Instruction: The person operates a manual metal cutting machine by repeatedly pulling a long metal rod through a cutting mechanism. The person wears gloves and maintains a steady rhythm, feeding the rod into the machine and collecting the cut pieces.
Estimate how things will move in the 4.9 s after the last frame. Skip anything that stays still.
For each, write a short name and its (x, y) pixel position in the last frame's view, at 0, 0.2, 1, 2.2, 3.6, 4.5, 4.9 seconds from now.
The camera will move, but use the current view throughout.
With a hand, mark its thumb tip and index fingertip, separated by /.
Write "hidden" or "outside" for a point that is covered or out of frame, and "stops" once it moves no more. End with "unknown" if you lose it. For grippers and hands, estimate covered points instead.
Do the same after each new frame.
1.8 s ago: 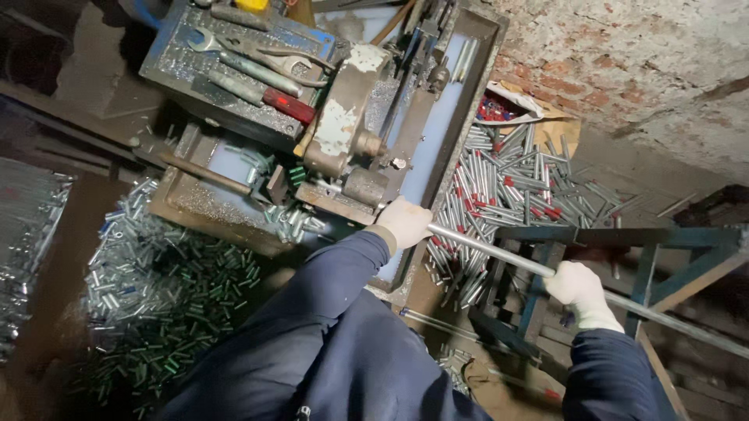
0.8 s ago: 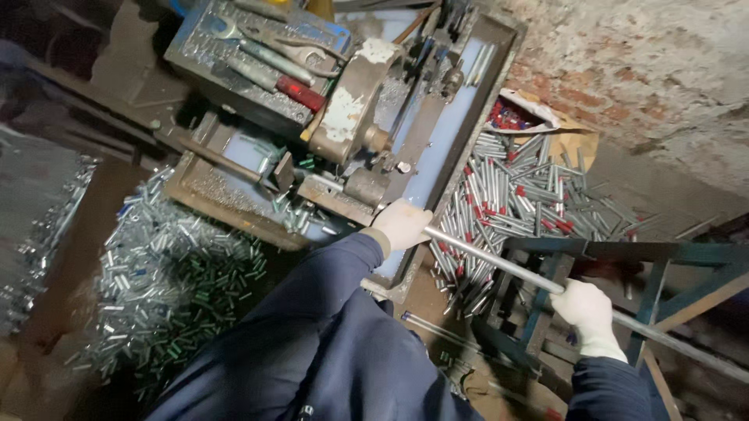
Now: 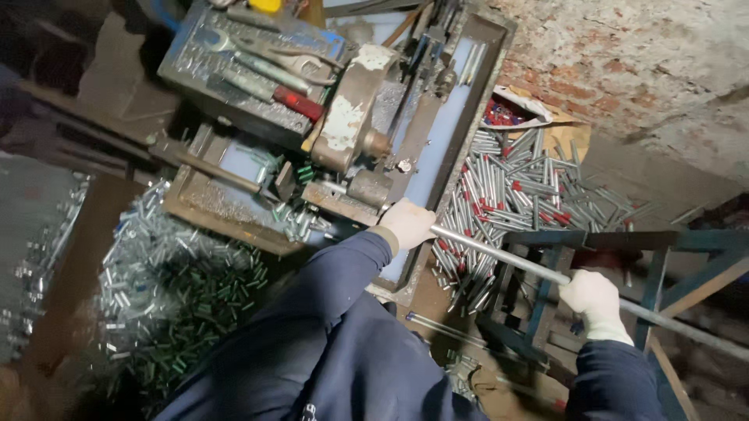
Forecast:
right hand: (555, 281)/(568, 283) (562, 283)/(572, 289) (550, 278)/(567, 274) (553, 269)/(568, 272) (557, 282)/(570, 285) (556, 275)/(569, 259) (551, 275)/(561, 277)

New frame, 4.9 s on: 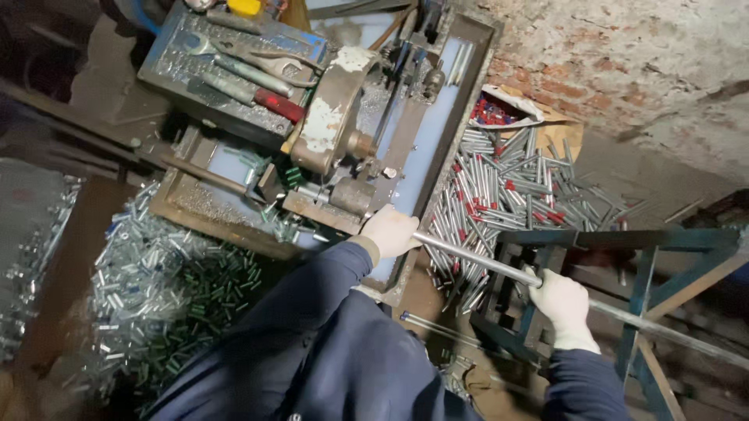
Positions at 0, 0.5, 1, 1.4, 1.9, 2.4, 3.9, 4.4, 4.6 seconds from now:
long metal rod: (515, 272) (518, 265) (516, 255) (516, 266) (513, 268) (516, 267) (518, 265) (514, 260) (518, 257)
right hand: (538, 277)/(549, 279) (541, 280)/(555, 284) (541, 272)/(548, 274) (566, 288)/(574, 291) (545, 285)/(555, 288) (544, 277)/(556, 286) (536, 280)/(554, 283) (541, 270)/(554, 275) (540, 276)/(549, 273)

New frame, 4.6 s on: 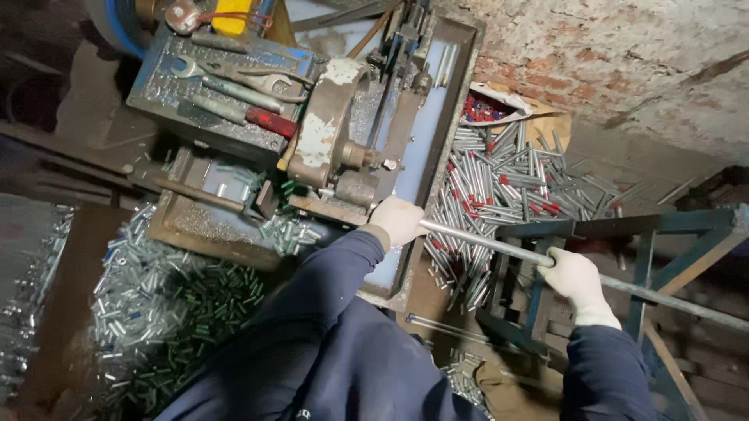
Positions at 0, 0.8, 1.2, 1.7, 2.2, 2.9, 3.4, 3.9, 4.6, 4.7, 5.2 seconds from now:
left hand: (427, 234)/(414, 225) (417, 244)/(410, 231) (419, 240)/(409, 232) (415, 244)/(408, 235) (424, 233)/(413, 225) stops
right hand: (540, 268)/(548, 264) (539, 279)/(548, 273) (540, 275)/(553, 276) (542, 270)/(553, 274) (539, 268)/(551, 255) (528, 274)/(541, 276) (537, 265)/(548, 263) (558, 271)/(563, 255) (540, 277)/(553, 277) stops

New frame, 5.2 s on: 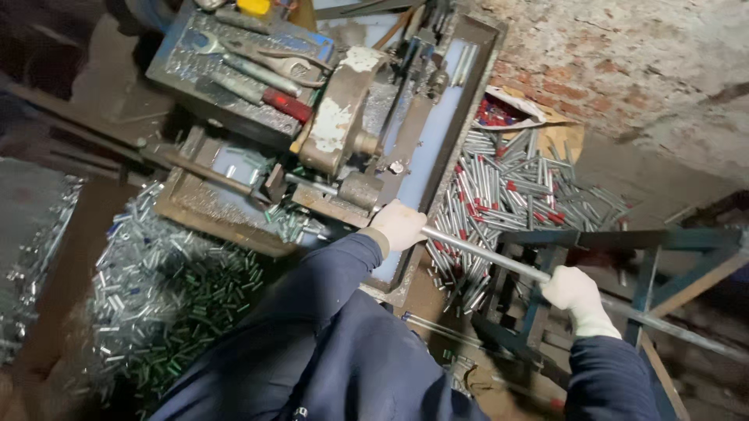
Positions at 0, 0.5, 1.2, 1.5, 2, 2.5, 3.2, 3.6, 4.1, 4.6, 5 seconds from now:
right hand: (539, 284)/(556, 287) (545, 280)/(554, 284) (532, 279)/(551, 272) (531, 285)/(546, 284) (539, 277)/(557, 273) (543, 275)/(554, 274) (543, 288)/(556, 287) (547, 281)/(561, 286) (554, 280)/(556, 282) (537, 276)/(553, 275) (531, 287)/(549, 287)

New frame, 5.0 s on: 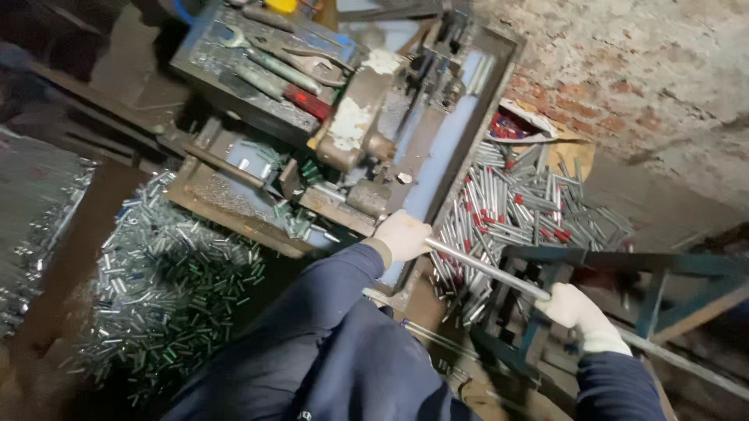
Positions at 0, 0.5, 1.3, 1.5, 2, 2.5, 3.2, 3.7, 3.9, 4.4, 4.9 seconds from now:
long metal rod: (522, 287) (523, 272) (524, 281) (522, 280) (523, 276) (519, 271) (522, 281) (526, 279) (525, 277) (521, 265) (522, 280)
left hand: (430, 245)/(421, 239) (437, 238)/(429, 232) (428, 240)/(420, 233) (427, 239)/(418, 232) (432, 243)/(426, 233) (438, 235)/(430, 227) (428, 243)/(420, 234) (434, 240)/(426, 230) (435, 239)/(427, 231) (438, 229)/(430, 218) (428, 244)/(419, 233)
right hand: (532, 299)/(549, 301) (545, 290)/(558, 291) (555, 300)/(559, 297) (549, 297)/(557, 299) (548, 298)/(562, 300) (551, 286)/(556, 291) (543, 294)/(558, 293) (544, 296)/(560, 299) (544, 293)/(562, 294) (553, 285)/(559, 277) (566, 307)/(571, 301)

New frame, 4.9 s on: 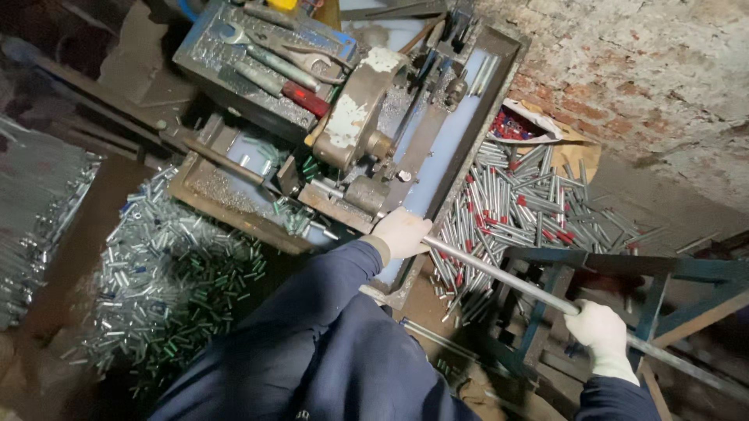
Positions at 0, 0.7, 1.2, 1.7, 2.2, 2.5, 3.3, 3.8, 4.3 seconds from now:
long metal rod: (522, 285) (520, 286) (521, 284) (521, 283) (517, 277) (516, 270) (522, 285) (522, 275) (526, 273)
left hand: (427, 247)/(419, 236) (425, 243)/(419, 234) (426, 245)/(423, 230) (429, 246)/(423, 234) (431, 240)/(422, 236) (434, 236)/(423, 231) (430, 244)/(421, 234) (437, 237)/(427, 232) (438, 236)/(426, 227)
right hand: (567, 313)/(572, 308) (550, 304)/(559, 312) (551, 307)/(558, 306) (550, 308)/(562, 309) (558, 305)/(561, 295) (557, 291)/(561, 298) (537, 303)/(552, 306) (554, 296)/(565, 297) (552, 293)/(562, 289)

